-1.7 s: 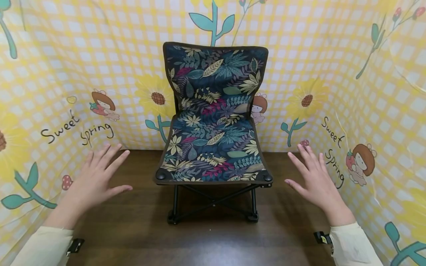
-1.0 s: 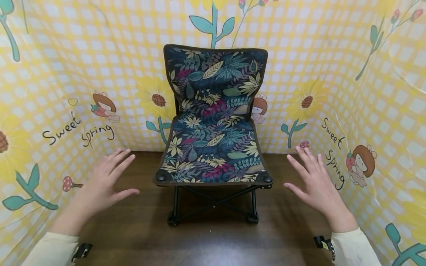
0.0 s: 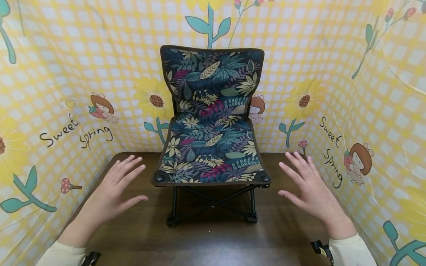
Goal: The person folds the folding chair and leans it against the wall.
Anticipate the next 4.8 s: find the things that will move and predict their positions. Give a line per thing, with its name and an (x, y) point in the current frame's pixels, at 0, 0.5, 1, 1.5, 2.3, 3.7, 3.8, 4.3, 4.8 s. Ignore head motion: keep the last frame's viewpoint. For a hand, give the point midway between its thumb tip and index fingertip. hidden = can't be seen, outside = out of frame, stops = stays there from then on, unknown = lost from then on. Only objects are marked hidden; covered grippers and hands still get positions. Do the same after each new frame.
left hand: (139, 182) (145, 183) (150, 184) (154, 184) (158, 185) (161, 182) stops
right hand: (272, 177) (267, 180) (262, 182) (258, 183) (251, 184) (250, 181) (249, 182) stops

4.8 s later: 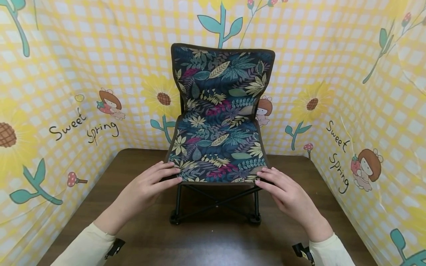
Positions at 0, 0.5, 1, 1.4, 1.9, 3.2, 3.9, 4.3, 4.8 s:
left hand: (169, 181) (169, 182) (170, 182) (171, 181) (173, 179) (176, 177) stops
right hand: (254, 185) (254, 185) (254, 185) (254, 184) (255, 181) (252, 179) (251, 178) stops

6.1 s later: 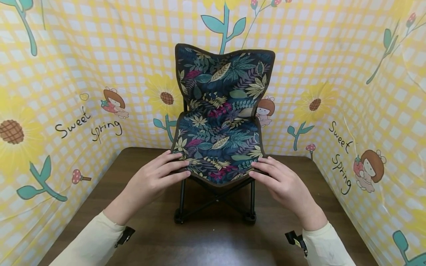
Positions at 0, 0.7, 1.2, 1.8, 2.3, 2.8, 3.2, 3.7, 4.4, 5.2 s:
left hand: (178, 173) (180, 171) (180, 171) (181, 169) (181, 169) (180, 169) (182, 169) (184, 168) stops
right hand: (248, 174) (247, 172) (247, 171) (247, 170) (246, 169) (248, 168) (247, 168) (246, 167) stops

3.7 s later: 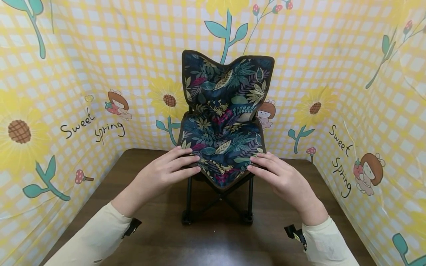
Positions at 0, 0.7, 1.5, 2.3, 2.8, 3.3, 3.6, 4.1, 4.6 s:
left hand: (187, 169) (189, 169) (189, 168) (191, 164) (191, 163) (191, 164) (192, 163) (195, 161) (196, 160)
right hand: (248, 169) (247, 168) (245, 167) (244, 165) (244, 163) (244, 163) (244, 162) stops

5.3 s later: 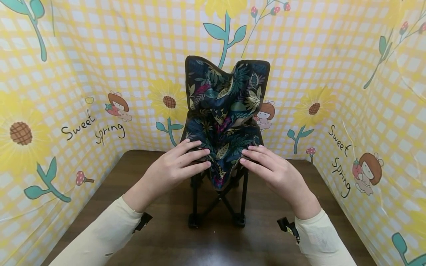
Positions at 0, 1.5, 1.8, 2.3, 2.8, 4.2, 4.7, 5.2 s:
left hand: (197, 163) (193, 161) (192, 161) (196, 158) (198, 158) (204, 157) (206, 155) (206, 154)
right hand: (240, 161) (240, 161) (240, 161) (237, 158) (236, 158) (237, 155) (234, 154) (231, 152)

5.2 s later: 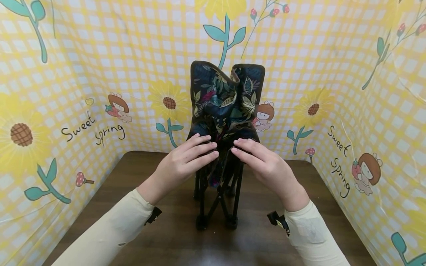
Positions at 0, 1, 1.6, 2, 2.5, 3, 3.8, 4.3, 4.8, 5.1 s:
left hand: (206, 155) (207, 155) (209, 154) (210, 153) (211, 151) stops

